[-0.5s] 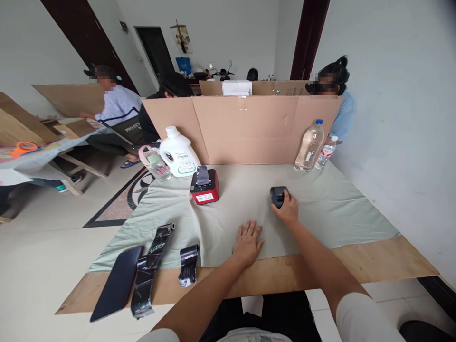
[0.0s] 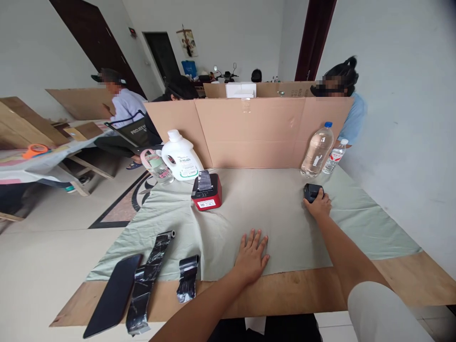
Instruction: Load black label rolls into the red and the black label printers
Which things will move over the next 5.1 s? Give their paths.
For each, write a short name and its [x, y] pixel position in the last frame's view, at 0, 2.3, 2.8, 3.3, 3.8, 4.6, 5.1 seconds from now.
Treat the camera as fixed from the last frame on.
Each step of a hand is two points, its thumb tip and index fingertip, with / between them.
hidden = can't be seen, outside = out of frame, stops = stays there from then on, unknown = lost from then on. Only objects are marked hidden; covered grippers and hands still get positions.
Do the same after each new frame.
red label printer with black lid: [207, 192] [264, 228] stops
black label roll with long tail: [162, 244] [162, 244] [162, 244] [162, 244] [162, 244] [162, 244] [186, 242]
black label roll with short tail: hidden hidden hidden [266, 236] [268, 229] [191, 241] [186, 231]
left hand: [268, 257]/[267, 238] [250, 230]/[254, 215] [252, 233]/[254, 212] [252, 231]/[257, 215] [266, 224]/[266, 220] [195, 230]/[195, 222] unknown
right hand: [305, 199]/[323, 190] [271, 231]/[269, 231] [268, 237]/[280, 219] [268, 238]/[280, 220] [285, 240]/[281, 227] stops

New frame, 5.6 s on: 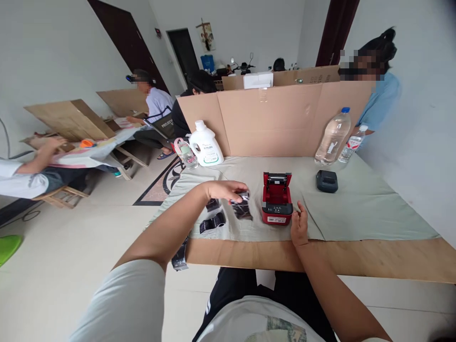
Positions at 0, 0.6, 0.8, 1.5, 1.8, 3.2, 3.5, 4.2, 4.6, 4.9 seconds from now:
red label printer with black lid: [276, 200] [276, 199] [276, 200] [276, 200] [276, 201] [277, 202] [256, 181] [228, 174] stops
black label roll with long tail: [242, 202] [274, 205] [274, 205] [275, 202] [275, 202] hidden hidden hidden hidden hidden
left hand: [240, 203]/[247, 196] [277, 201]/[279, 195] [277, 202]/[279, 198] [270, 179]/[276, 172] [273, 182]/[275, 176] [263, 204]/[261, 197] [246, 184]/[245, 178] [219, 173]/[219, 173] [264, 220]/[264, 206] [269, 234]/[271, 218]
right hand: [295, 213]/[297, 202] [278, 216]/[274, 208] [273, 219]/[273, 208] [284, 216]/[278, 211] [284, 216]/[279, 211] [280, 220]/[290, 205] [261, 197]/[264, 184] [242, 186]/[245, 174] [316, 182]/[337, 175] [316, 182]/[337, 178]

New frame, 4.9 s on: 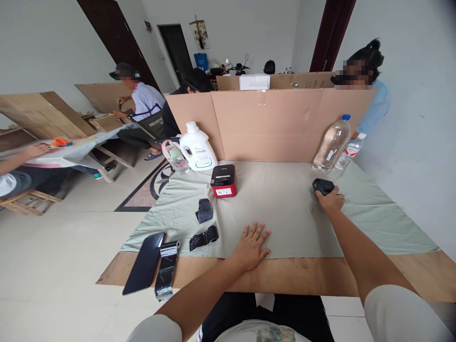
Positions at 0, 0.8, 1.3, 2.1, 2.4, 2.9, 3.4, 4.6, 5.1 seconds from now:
black label printer: [323, 187] [272, 223] stops
black label roll with crumpled tail: [204, 238] [204, 238] [204, 238] [204, 238] [204, 238] [204, 238] [204, 238] [211, 236] [248, 231]
black label roll with whitish band: hidden hidden hidden hidden hidden [271, 215] [273, 214] [197, 280] [197, 280]
left hand: [269, 250]/[270, 231] [258, 230]/[263, 218] [259, 220]/[261, 220] [261, 220]/[259, 220] [262, 220]/[261, 220] [263, 213]/[268, 204] [273, 218]/[273, 216] [208, 251]/[205, 245] [256, 220]/[252, 218]
right hand: [317, 191]/[338, 187] [265, 234]/[277, 220] [268, 241]/[273, 223] [266, 237]/[273, 222] [269, 239]/[275, 219] [271, 241]/[277, 221] [271, 240]/[282, 220] stops

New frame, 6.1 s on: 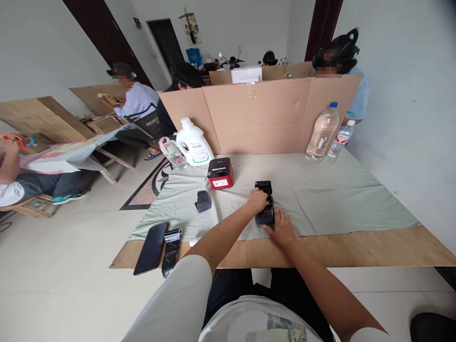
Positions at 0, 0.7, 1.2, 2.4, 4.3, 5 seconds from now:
black label printer: [265, 209] [265, 208] [265, 208] [273, 190] [316, 176] [316, 176]
red label printer with black lid: [220, 174] [220, 174] [220, 174] [220, 174] [267, 194] [264, 203]
left hand: [269, 203]/[266, 201] [262, 188]/[263, 181] [267, 224]/[268, 204] [259, 230]/[255, 214] unknown
right hand: [265, 223]/[274, 205] [266, 224]/[268, 207] [266, 222]/[271, 201] [270, 199]/[280, 181] [274, 204]/[275, 195] [268, 203]/[276, 190]

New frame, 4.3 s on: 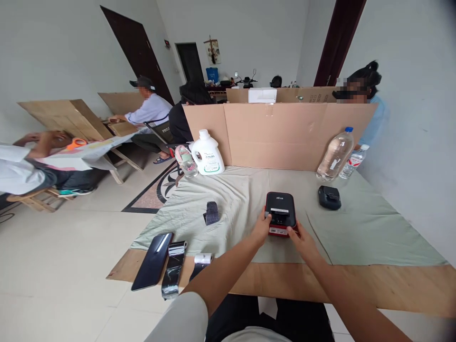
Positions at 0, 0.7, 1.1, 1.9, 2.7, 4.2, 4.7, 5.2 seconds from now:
red label printer with black lid: [280, 213] [277, 222] [278, 221] [277, 217] stops
black label roll with long tail: hidden hidden hidden [278, 222] [249, 233] [214, 253] stops
black label roll with long tail: [174, 267] [174, 267] [174, 267] [174, 267] hidden [258, 217] [276, 223] [277, 225]
right hand: [289, 226]/[289, 214] [281, 223]/[289, 210] [285, 229]/[296, 217] [292, 237]/[293, 220] [289, 235]/[293, 220] [287, 234]/[292, 220] [285, 235]/[292, 220] [277, 239]/[283, 227]

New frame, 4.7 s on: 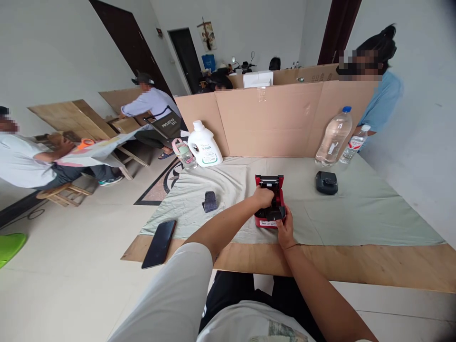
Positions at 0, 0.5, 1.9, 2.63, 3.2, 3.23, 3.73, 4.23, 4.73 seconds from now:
black label printer: [326, 182] [326, 182] [326, 182] [326, 182] [326, 182] [326, 182] [325, 181] [317, 184] [273, 208]
red label printer with black lid: [270, 203] [269, 203] [270, 204] [236, 173] [224, 175] stops
left hand: [269, 205]/[270, 203] [269, 191]/[276, 191] [265, 211]/[265, 200] [226, 169]/[227, 167] unknown
right hand: [277, 219]/[285, 205] [269, 223]/[274, 211] [271, 221]/[281, 205] unknown

